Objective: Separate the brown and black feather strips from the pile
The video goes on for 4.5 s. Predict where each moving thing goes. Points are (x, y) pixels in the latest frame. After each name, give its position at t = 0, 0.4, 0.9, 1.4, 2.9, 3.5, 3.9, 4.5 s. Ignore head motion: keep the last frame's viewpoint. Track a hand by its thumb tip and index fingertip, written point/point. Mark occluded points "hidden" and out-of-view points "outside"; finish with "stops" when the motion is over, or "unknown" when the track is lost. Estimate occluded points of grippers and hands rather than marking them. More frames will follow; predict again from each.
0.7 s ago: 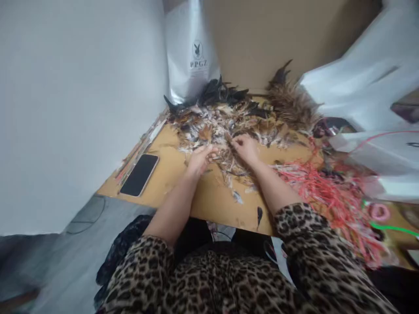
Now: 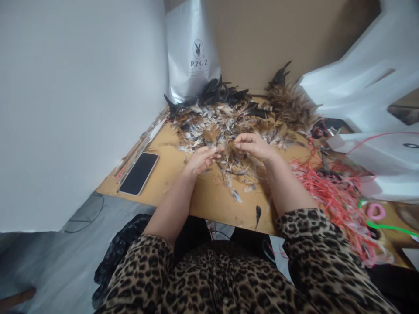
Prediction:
bunch of brown feathers: (211, 138) (207, 135) (204, 134) (209, 134) (215, 138) (208, 134) stops
right hand: (236, 146)/(236, 146) (239, 138)/(238, 135) (230, 159)/(235, 162) (235, 154)/(237, 156) (222, 146)/(225, 149) (225, 147)/(226, 149) (229, 165)/(226, 162) (231, 147)/(233, 147)

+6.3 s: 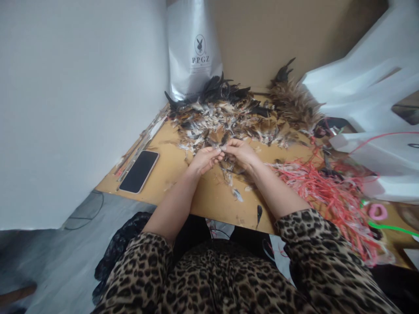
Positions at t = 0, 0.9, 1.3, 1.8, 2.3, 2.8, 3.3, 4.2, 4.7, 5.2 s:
bunch of brown feathers: (216, 137) (182, 129) (174, 127) (191, 128) (222, 128) (224, 131) (224, 134) (227, 135) (233, 137) (222, 134)
left hand: (222, 151)/(222, 152) (194, 134)/(195, 135) (185, 132)/(185, 133) (206, 140)/(206, 139) (228, 141)/(229, 141) (229, 146)/(229, 146) (230, 148)/(231, 149) (232, 149)/(233, 150) (235, 153)/(233, 154) (229, 147)/(229, 147)
right hand: (222, 148)/(227, 149) (217, 145)/(219, 146) (195, 142)/(194, 142) (233, 140)/(230, 138) (235, 151)/(231, 149) (231, 150)/(230, 153) (236, 144)/(236, 147) (237, 146)/(238, 148) (236, 148)/(236, 149) (235, 151)/(236, 143)

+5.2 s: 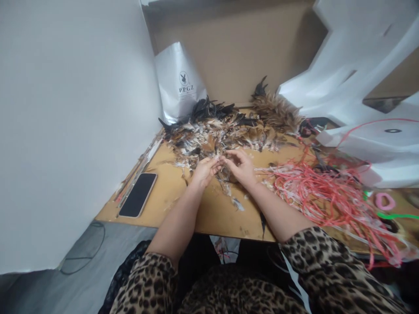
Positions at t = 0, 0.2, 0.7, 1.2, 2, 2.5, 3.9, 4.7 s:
bunch of brown feathers: (211, 147) (209, 149) (215, 151) (212, 150) (226, 151) (195, 143) (205, 148) (202, 146)
left hand: (219, 158)/(220, 158) (219, 158)/(220, 158) (223, 162)/(224, 164) (221, 162)/(223, 164) (226, 164)/(225, 169) (205, 152)/(206, 153) (213, 158)/(215, 157) (212, 156)/(214, 156)
right hand: (225, 161)/(225, 153) (221, 166)/(222, 155) (224, 166)/(225, 162) (224, 164)/(224, 159) (225, 159)/(227, 162) (232, 155)/(232, 156) (216, 151)/(218, 151) (214, 153)/(218, 154)

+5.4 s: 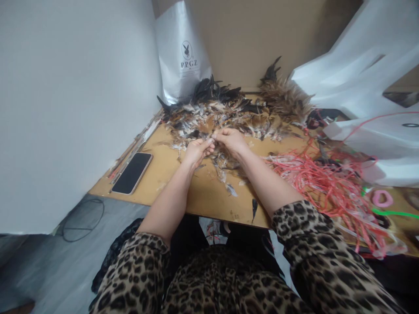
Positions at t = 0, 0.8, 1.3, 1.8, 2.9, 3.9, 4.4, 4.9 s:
bunch of brown feathers: (205, 128) (189, 125) (196, 128) (193, 126) (197, 123) (205, 130) (202, 129) (209, 129)
left hand: (213, 140)/(212, 145) (201, 134)/(202, 135) (206, 138)/(207, 138) (204, 136)/(206, 136) (207, 137)/(207, 138) (213, 141)/(213, 143) (212, 139)/(211, 143) (216, 141)/(215, 147)
right hand: (212, 135)/(216, 139) (214, 153)/(217, 155) (217, 134)/(220, 134) (218, 133)/(221, 135) (221, 133)/(226, 134) (214, 135)/(220, 137) stops

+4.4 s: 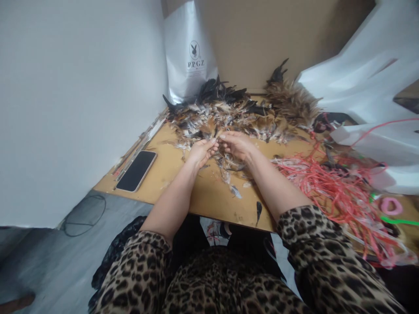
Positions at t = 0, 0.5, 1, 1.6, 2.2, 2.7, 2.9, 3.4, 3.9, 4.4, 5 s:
bunch of brown feathers: (208, 129) (215, 129) (204, 124) (195, 125) (198, 128) (208, 126) (208, 129) (213, 130) (195, 126) stops
left hand: (217, 140)/(217, 143) (221, 142)/(220, 147) (213, 136)/(213, 140) (206, 134)/(207, 136) (211, 137)/(212, 137) (218, 139)/(218, 141) (218, 139)/(220, 141) (222, 143)/(221, 146) (208, 134)/(208, 138) stops
right hand: (220, 138)/(222, 138) (219, 138)/(223, 139) (225, 131)/(225, 131) (217, 138)/(216, 135) (218, 146)/(217, 144) (221, 143)/(224, 146) (224, 137)/(227, 140) (222, 138)/(224, 140) (227, 136)/(228, 137) (220, 137)/(222, 138) (226, 141)/(229, 143)

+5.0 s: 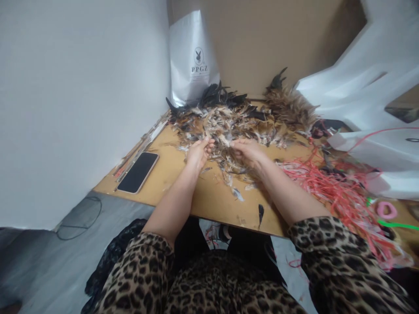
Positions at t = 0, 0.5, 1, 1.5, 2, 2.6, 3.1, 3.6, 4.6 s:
bunch of brown feathers: (198, 130) (213, 135) (216, 136) (218, 136) (212, 133) (224, 135) (227, 136) (228, 136) (223, 136)
left hand: (209, 137)/(211, 138) (222, 144)/(221, 145) (223, 145)/(221, 148) (225, 146)/(225, 148) (220, 143)/(220, 145) (230, 147)/(229, 150) (231, 147)/(230, 151) (233, 152)/(234, 157) (230, 150)/(230, 153)

